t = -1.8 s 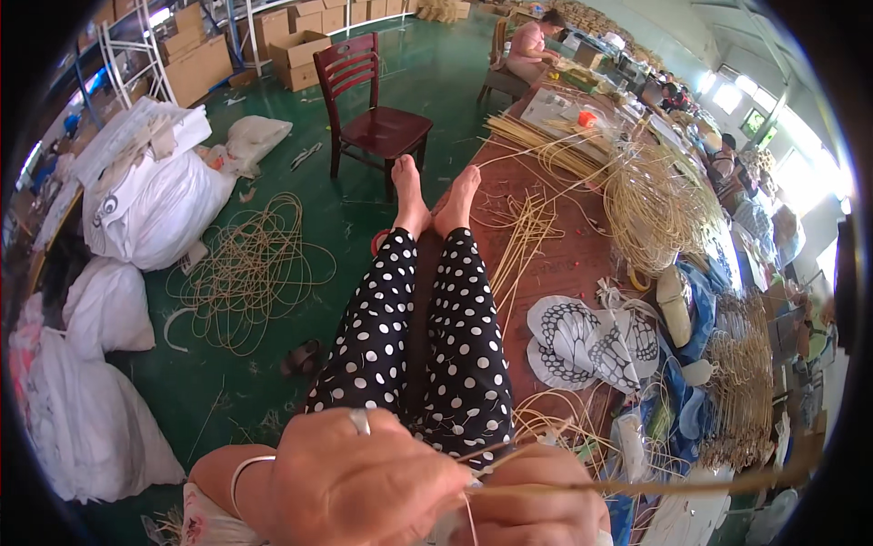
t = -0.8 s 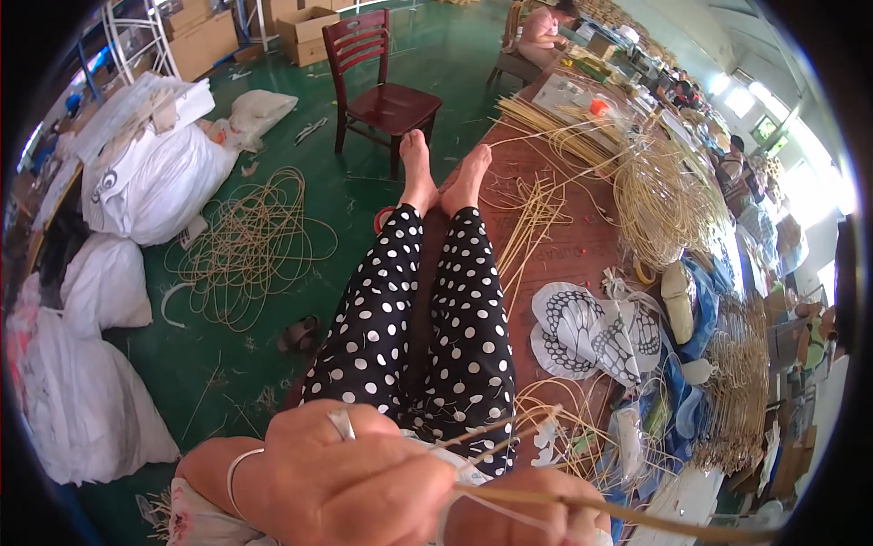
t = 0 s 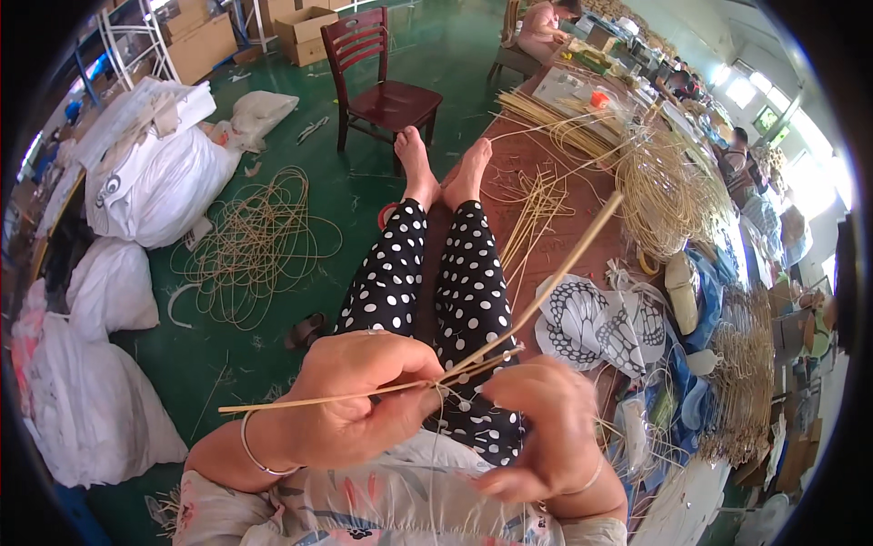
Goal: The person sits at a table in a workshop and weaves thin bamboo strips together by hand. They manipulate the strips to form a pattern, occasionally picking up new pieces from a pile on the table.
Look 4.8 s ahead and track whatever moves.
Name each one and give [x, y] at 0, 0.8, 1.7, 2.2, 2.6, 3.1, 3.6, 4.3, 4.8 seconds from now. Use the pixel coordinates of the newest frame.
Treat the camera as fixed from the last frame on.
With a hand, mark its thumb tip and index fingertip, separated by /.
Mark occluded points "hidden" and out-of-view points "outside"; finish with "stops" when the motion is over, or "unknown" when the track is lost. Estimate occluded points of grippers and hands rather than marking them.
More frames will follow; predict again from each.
tied bamboo strip frame: [457, 371] [482, 392] [332, 268] [251, 287] [155, 418] hidden hidden hidden hidden
tied bamboo strip frame: hidden hidden hidden hidden hidden hidden [532, 242] [577, 294] [589, 272]
white binding thread: [438, 430] [459, 458] hidden hidden hidden hidden hidden hidden hidden
left hand: [435, 398]/[432, 379] [465, 447]/[457, 409] [308, 336]/[311, 342] [243, 335]/[249, 341] [168, 438]/[174, 442] [456, 152]/[407, 125] [411, 181]/[406, 180] [292, 385]/[290, 380] [304, 397]/[300, 392]
right hand: [473, 436]/[502, 392] [509, 401]/[504, 385] [536, 530]/[494, 525] [747, 401]/[743, 395] [692, 343]/[688, 344] [522, 300]/[527, 301] [508, 297]/[512, 303] [556, 348]/[558, 344] [559, 328]/[561, 326]

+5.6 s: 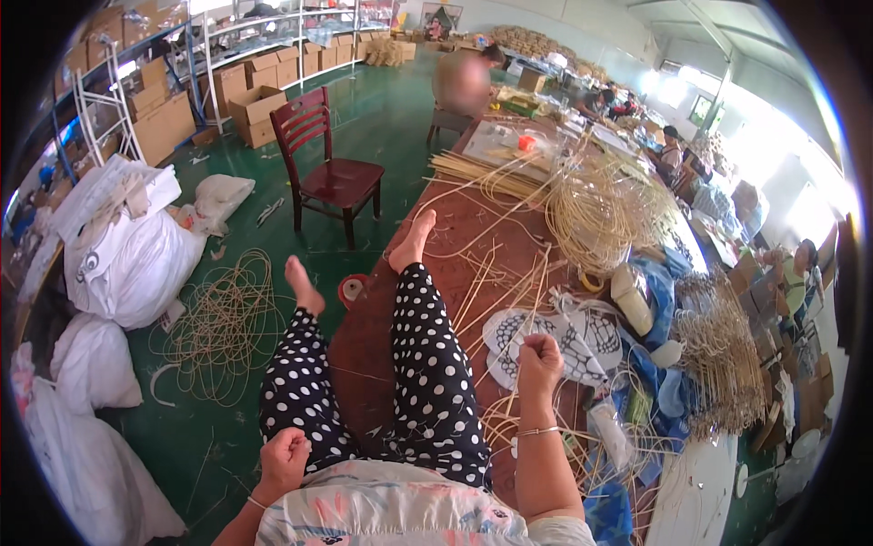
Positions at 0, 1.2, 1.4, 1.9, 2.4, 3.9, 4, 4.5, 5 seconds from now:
tied bamboo strip frame: [536, 300] [534, 214] [451, 187] [308, 156] [443, 322] hidden hidden [445, 409] [421, 407]
black thread snips: hidden hidden hidden [415, 405] [474, 353] hidden hidden hidden hidden
left hand: [306, 443]/[303, 439] [347, 394]/[342, 377] [379, 290]/[370, 242] [304, 178]/[316, 181] [400, 360]/[398, 339] outside/[391, 541] [382, 541]/[389, 531] [388, 428]/[385, 406] [370, 429]/[378, 420]
right hand: [522, 347]/[524, 340] [489, 362]/[491, 363] [442, 401]/[444, 397] [401, 400]/[400, 391] [476, 339]/[468, 328] outside [465, 538]/[440, 543] [390, 442]/[393, 426] [424, 494]/[413, 461]

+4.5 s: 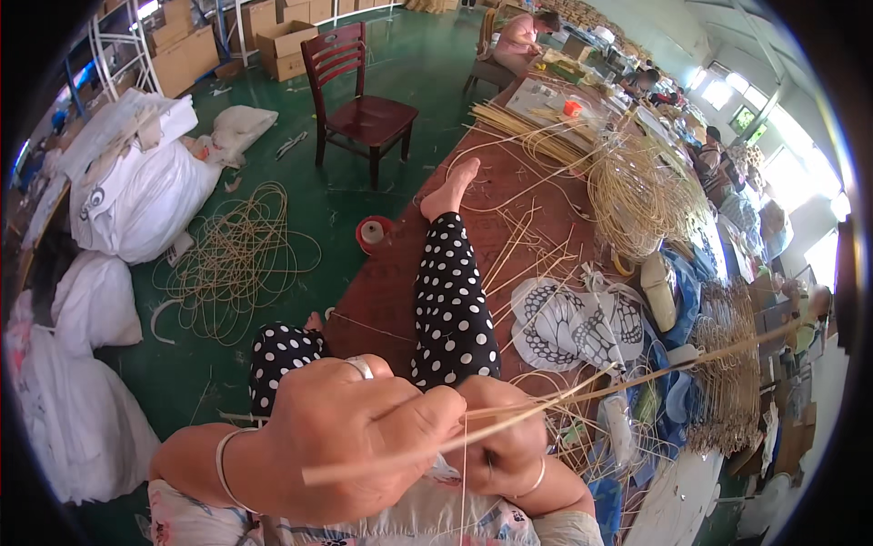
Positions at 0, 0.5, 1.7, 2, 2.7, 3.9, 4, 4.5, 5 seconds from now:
tied bamboo strip frame: [511, 414] [486, 411] [467, 305] [510, 498] [443, 338] [448, 336] [448, 337] [454, 361] [467, 353]
black thread snips: hidden hidden hidden hidden [458, 462] hidden hidden hidden [499, 489]
white binding thread: [464, 471] [452, 478] [446, 372] [460, 517] [413, 428] [410, 451] [413, 448] [424, 448] [462, 411]
left hand: [438, 431]/[443, 409] [414, 431]/[428, 423] [398, 352]/[405, 340] [410, 485]/[431, 464] [390, 369]/[395, 361] [388, 373]/[397, 365] [392, 374]/[399, 362] [396, 392]/[403, 378] [406, 385]/[416, 376]
right hand: [432, 442]/[442, 427] [469, 510]/[466, 475] [455, 395]/[428, 425] outside [408, 488]/[409, 468] [406, 379]/[397, 367] [407, 379]/[398, 367] [413, 378]/[407, 375] [546, 490]/[469, 528]

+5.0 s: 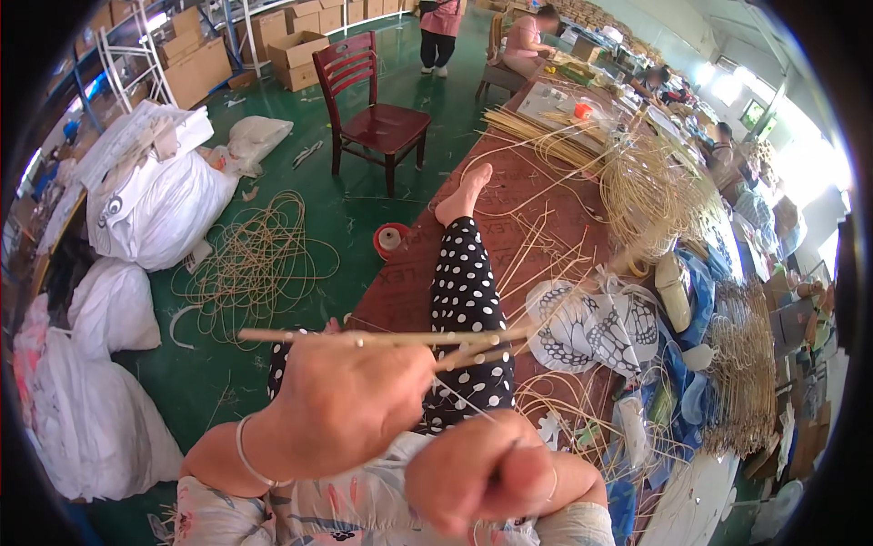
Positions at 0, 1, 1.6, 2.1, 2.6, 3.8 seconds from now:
tied bamboo strip frame: [471, 348] [462, 330] [436, 328] [451, 333] [456, 327] [461, 346]
black thread snips: [496, 474] hidden [448, 413] [448, 390] [448, 364] [547, 346]
white binding thread: [464, 400] [422, 418] [411, 441] [423, 437] [435, 432] hidden
left hand: [414, 379]/[422, 370] [409, 374]/[403, 373] [396, 377]/[404, 361] [407, 377]/[418, 365] [412, 372]/[423, 360] [446, 377]/[447, 364]
right hand: [540, 475]/[468, 513] [410, 369]/[410, 364] [432, 435]/[405, 405] [434, 383]/[464, 354] [431, 372]/[452, 347] [517, 339]/[515, 344]

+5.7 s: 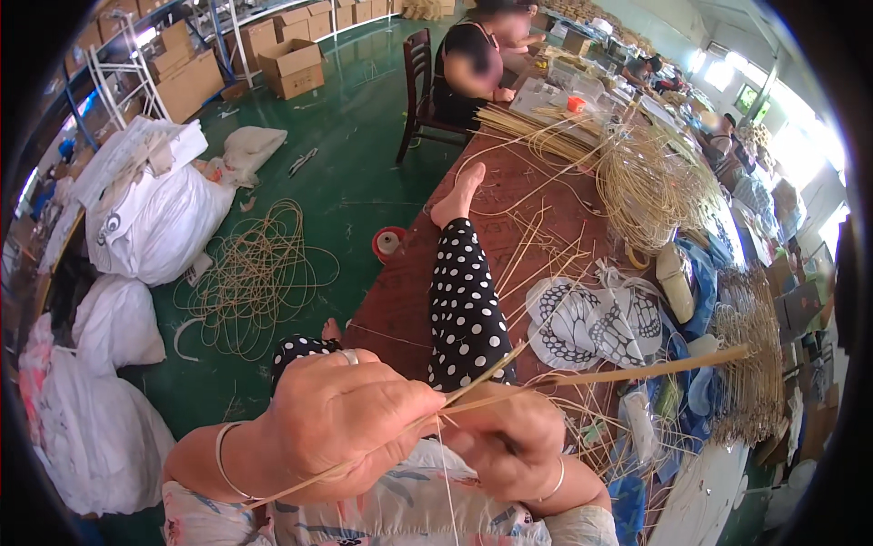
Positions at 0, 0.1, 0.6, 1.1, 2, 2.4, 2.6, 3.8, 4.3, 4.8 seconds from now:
tied bamboo strip frame: [471, 401] [474, 414] [459, 434] [451, 429] [461, 412] [452, 410] [414, 391] [483, 466] [429, 341] [445, 473]
black thread snips: hidden hidden [514, 386] [488, 368] [476, 367] [495, 342] hidden hidden hidden hidden
white binding thread: [445, 471] [455, 485] [447, 480] [453, 484] [450, 474] [441, 473] [444, 476] [456, 498] [415, 431] [444, 505]
left hand: [427, 428]/[433, 398] [432, 436]/[441, 414] [441, 459]/[438, 441] [445, 446]/[435, 425] [447, 436]/[434, 422] [436, 428]/[425, 415] [395, 410]/[378, 401] [428, 470]/[430, 448] [396, 365]/[395, 357] [394, 466]/[400, 447]
right hand: [442, 441]/[447, 421] [449, 458]/[455, 429] [504, 421]/[456, 366] [454, 401]/[452, 397] [445, 400]/[442, 392] [476, 365]/[464, 367] [591, 413]/[555, 408] [442, 490]/[444, 452] [417, 373]/[421, 374] outside

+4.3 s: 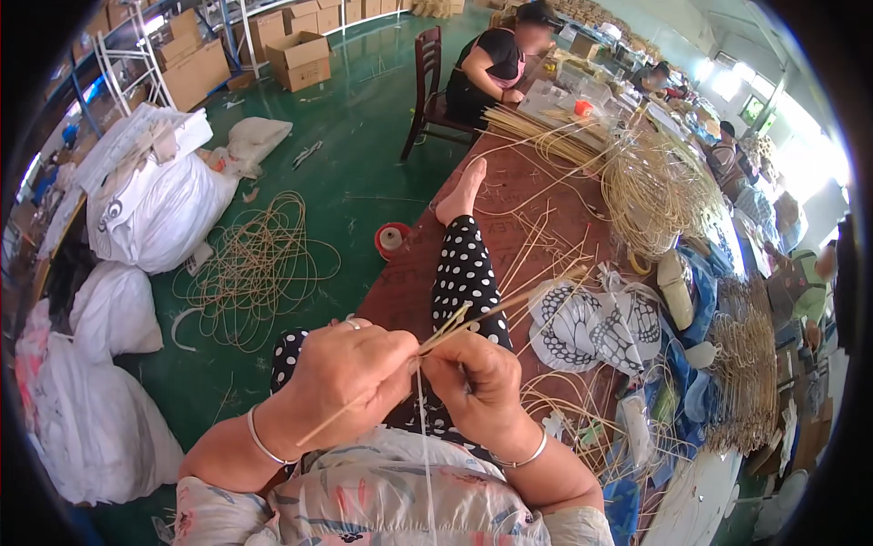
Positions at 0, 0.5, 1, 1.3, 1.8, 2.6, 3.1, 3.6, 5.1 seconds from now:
tied bamboo strip frame: [439, 341] [459, 473] [430, 345] [434, 355] [456, 358] [441, 320] [182, 360] hidden hidden
black thread snips: hidden hidden hidden hidden [459, 373] [504, 315] [472, 320] [468, 325] [565, 364]
white binding thread: [423, 430] [457, 505] [423, 433] [411, 437] [429, 440] hidden hidden hidden hidden
left hand: [406, 364]/[406, 356] [406, 465]/[416, 446] [409, 369]/[407, 357] [409, 378]/[413, 365] [424, 386]/[436, 365] [351, 394]/[354, 382] [194, 411]/[198, 413] outside [275, 407]/[270, 402]
right hand: [425, 373]/[430, 373] outside [424, 371]/[426, 362] [455, 429]/[488, 366] [468, 382]/[481, 354] [479, 320]/[491, 315] [455, 323]/[464, 315] [459, 327]/[463, 317] [561, 367]/[568, 366]

